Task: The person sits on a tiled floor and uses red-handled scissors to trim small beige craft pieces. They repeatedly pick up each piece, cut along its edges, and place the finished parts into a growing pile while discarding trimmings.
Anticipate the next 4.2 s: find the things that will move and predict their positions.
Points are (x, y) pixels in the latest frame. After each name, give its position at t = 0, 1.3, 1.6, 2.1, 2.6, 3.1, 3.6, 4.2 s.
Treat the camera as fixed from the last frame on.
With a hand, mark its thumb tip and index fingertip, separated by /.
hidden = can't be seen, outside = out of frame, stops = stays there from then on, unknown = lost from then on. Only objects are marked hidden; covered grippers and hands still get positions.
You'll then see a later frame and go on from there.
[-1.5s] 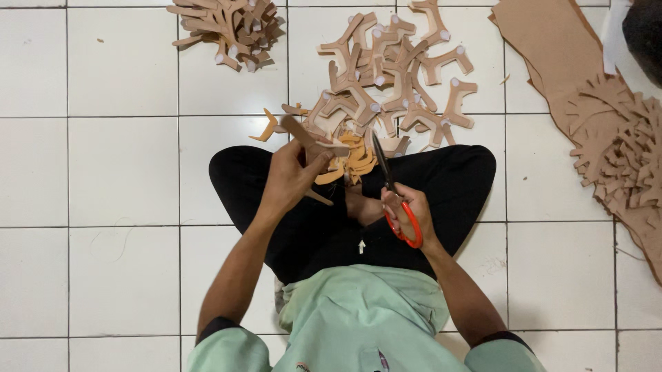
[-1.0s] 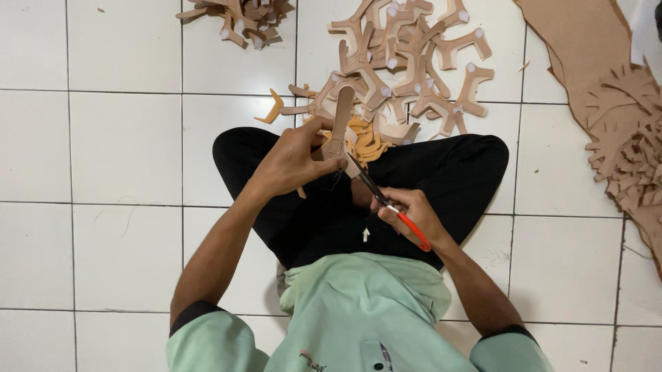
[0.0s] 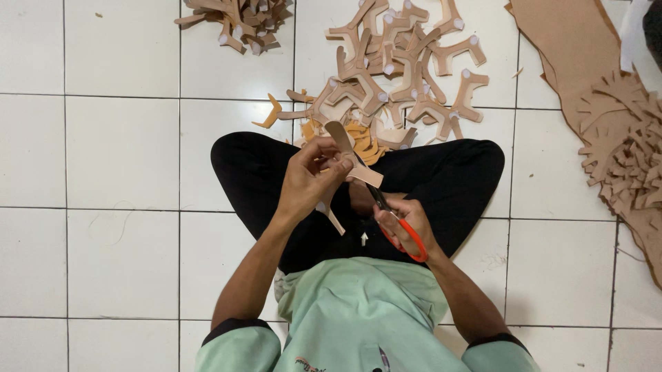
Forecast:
red-handled scissors: (385, 208) (394, 153) (404, 145) (389, 151) (459, 125) (428, 113) (424, 109) (407, 114)
beige branched strap piece: (433, 113) (433, 113) (433, 113) (433, 113) (433, 113) (435, 90) (426, 68) (405, 90)
left hand: (348, 164)/(345, 149) (265, 74)/(255, 72) (277, 86)/(258, 71) (308, 107)/(303, 93) (383, 114)/(388, 100) (403, 84)/(397, 73) (351, 31)/(347, 25) (335, 56)/(357, 57)
right hand: (382, 213)/(378, 224) (386, 151)/(385, 162) (399, 139)/(395, 150) (379, 145)/(381, 157) (448, 117)/(445, 122) (411, 115)/(425, 113) (411, 105)/(424, 109) (391, 114)/(404, 104)

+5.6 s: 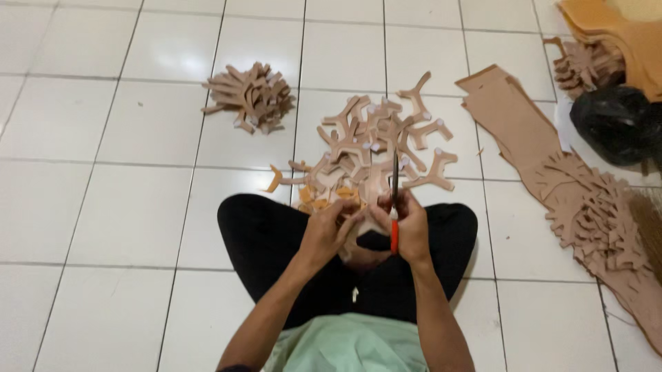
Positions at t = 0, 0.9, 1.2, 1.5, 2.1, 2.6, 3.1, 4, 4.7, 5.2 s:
red-handled scissors: (394, 207) (382, 253) (418, 227) (432, 196) (376, 236) (390, 229) (378, 218) (361, 221) (359, 224) (372, 219)
beige branched strap piece: (364, 219) (349, 240) (363, 229) (391, 201) (350, 182) (361, 182) (349, 187) (278, 181) (282, 186) (300, 189)
left hand: (359, 217)/(354, 205) (347, 205)/(343, 197) (354, 208)/(351, 200) (364, 207)/(358, 184) (342, 205)/(338, 196) (344, 205)/(339, 198) (360, 200)/(359, 194) (321, 179)/(320, 181) (325, 185)/(325, 186) (337, 184)/(337, 185)
right hand: (373, 208)/(384, 199) (400, 249)/(370, 267) (406, 232)/(400, 228) (406, 198)/(414, 192) (358, 243)/(381, 225) (372, 237)/(376, 218) (365, 210)/(377, 198) (357, 219)/(351, 225) (353, 214)/(344, 227) (352, 209)/(345, 218)

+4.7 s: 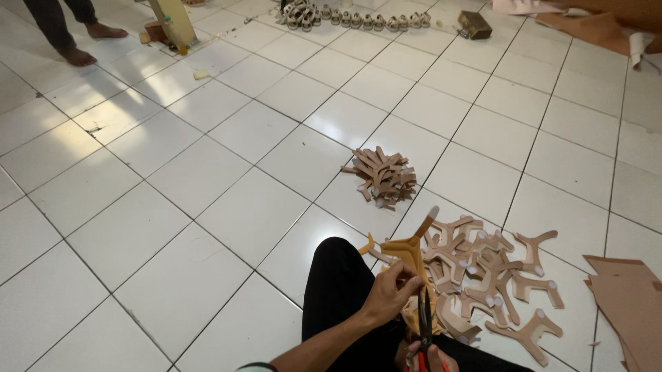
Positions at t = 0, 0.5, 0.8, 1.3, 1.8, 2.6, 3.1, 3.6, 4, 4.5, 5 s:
red-handled scissors: (425, 339) (441, 343) (457, 345) (511, 302) (475, 313) (449, 326) (445, 356) (463, 367) (491, 359) (442, 358) (443, 371)
beige branched strap piece: (408, 256) (418, 264) (427, 263) (458, 300) (440, 314) (436, 299) (421, 288) (435, 314) (450, 299) (403, 271) (404, 275)
left hand: (420, 280)/(418, 281) (431, 285)/(429, 286) (432, 284)/(430, 285) (450, 327)/(442, 320) (437, 284)/(436, 287) (440, 306)/(437, 299) (421, 271)/(420, 264) (432, 294)/(431, 287) (441, 316)/(432, 298) (427, 286)/(426, 271) (429, 294)/(429, 278)
right hand: (424, 325)/(407, 332) (426, 320)/(412, 324) (439, 323)/(430, 327) (446, 287)/(450, 294) (445, 296)/(452, 300) (438, 317)/(447, 314) (451, 363)/(426, 351) outside/(443, 363) (473, 339)/(493, 341) (445, 365)/(427, 358) outside

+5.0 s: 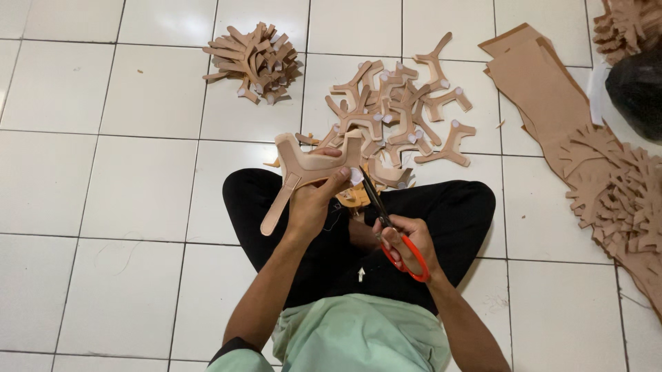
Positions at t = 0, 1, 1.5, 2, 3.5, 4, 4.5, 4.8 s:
red-handled scissors: (387, 225) (387, 215) (400, 211) (400, 174) (398, 171) (384, 202) (387, 207) (386, 210)
beige branched strap piece: (313, 166) (324, 149) (329, 143) (372, 135) (376, 146) (366, 121) (378, 122) (378, 124)
left hand: (345, 172)/(339, 154) (341, 167)/(354, 154) (346, 169)/(345, 160) (371, 165)/(373, 148) (370, 154)/(370, 134) (356, 141)/(356, 115) (365, 150)/(366, 122) (359, 147)/(364, 125)
right hand: (386, 230)/(376, 234) (393, 227)/(374, 224) (400, 217)/(387, 222) (383, 172)/(393, 165) (381, 174)/(387, 167) (383, 209)/(369, 207) (386, 218)/(379, 225) (385, 218)/(376, 224)

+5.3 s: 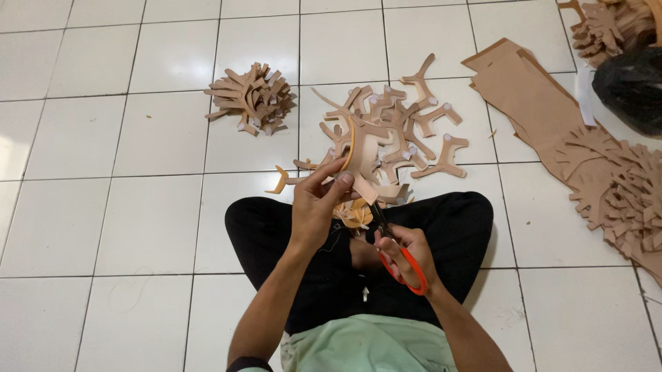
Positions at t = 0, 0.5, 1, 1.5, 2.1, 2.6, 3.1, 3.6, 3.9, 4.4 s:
red-handled scissors: (385, 231) (385, 225) (388, 235) (392, 236) (395, 244) (400, 231) (393, 226) (397, 232) (397, 237) (401, 252)
beige branched strap piece: (359, 153) (369, 153) (363, 162) (364, 175) (370, 185) (390, 201) (341, 191) (339, 204) (338, 191) (348, 203)
left hand: (347, 176)/(351, 157) (365, 190)/(362, 170) (360, 182)/(357, 161) (368, 192)/(363, 164) (354, 180)/(346, 171) (372, 198)/(362, 195) (340, 174)/(342, 171) (349, 192)/(348, 186) (353, 199)/(342, 182) (356, 218)/(343, 197)
right hand: (385, 240)/(379, 251) (389, 234)/(377, 238) (389, 244)/(378, 249) (393, 241)/(383, 250) (393, 239)/(383, 250) (395, 225)/(384, 228) (395, 238)/(384, 240) (395, 239)/(392, 249) (395, 244)/(388, 246) (395, 264)/(400, 267)

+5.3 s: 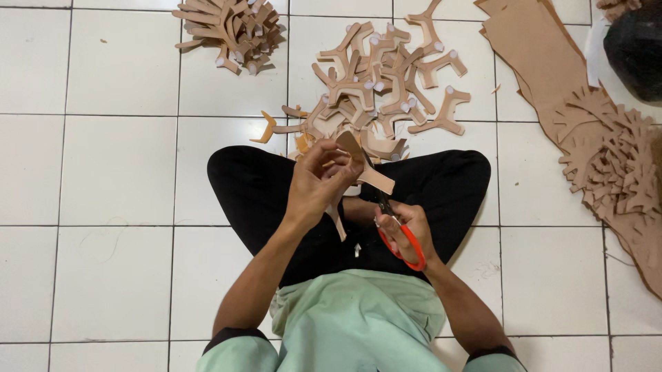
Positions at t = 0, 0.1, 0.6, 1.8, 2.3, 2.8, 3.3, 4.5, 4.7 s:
red-handled scissors: (387, 209) (388, 204) (384, 194) (462, 152) (443, 150) (447, 144) (453, 139) (406, 167) (382, 186)
beige branched strap piece: (355, 173) (356, 173) (205, 1) (223, 29) stops
beige branched strap piece: (446, 112) (446, 112) (446, 112) (446, 112) (436, 118) (434, 119) (440, 120) (380, 140) (356, 130)
left hand: (355, 167)/(349, 151) (358, 166)/(352, 150) outside (368, 127)/(368, 120) (398, 161)/(401, 146) (404, 156)/(401, 146) (389, 111)/(394, 110) (366, 146)/(358, 143) (350, 138)/(342, 134)
right hand: (385, 218)/(379, 226) (388, 212)/(379, 220) (382, 193)/(374, 207) (484, 151)/(452, 148) (461, 151)/(432, 147) (463, 144)/(435, 141) (451, 135)/(437, 140) (384, 164)/(397, 152) (377, 189)/(366, 191)

